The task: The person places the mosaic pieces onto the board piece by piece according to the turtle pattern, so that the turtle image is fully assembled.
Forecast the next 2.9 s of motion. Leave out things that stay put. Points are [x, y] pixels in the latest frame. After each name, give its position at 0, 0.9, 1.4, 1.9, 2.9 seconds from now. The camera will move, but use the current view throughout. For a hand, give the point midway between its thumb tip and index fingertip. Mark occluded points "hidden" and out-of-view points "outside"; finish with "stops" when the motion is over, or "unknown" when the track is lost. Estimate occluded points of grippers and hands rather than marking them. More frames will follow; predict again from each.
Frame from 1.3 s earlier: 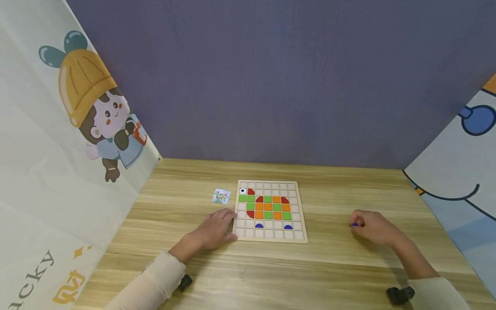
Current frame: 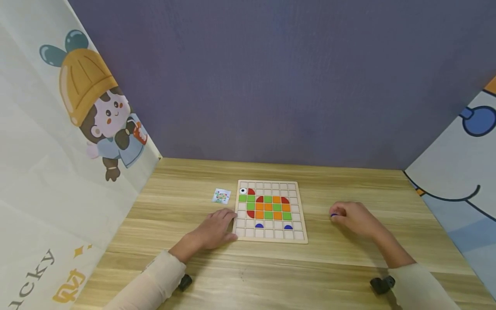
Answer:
small blue mosaic piece: [334, 215] [309, 208] [299, 206] [295, 207] [294, 208]
right hand: [335, 218] [313, 211] [303, 208] stops

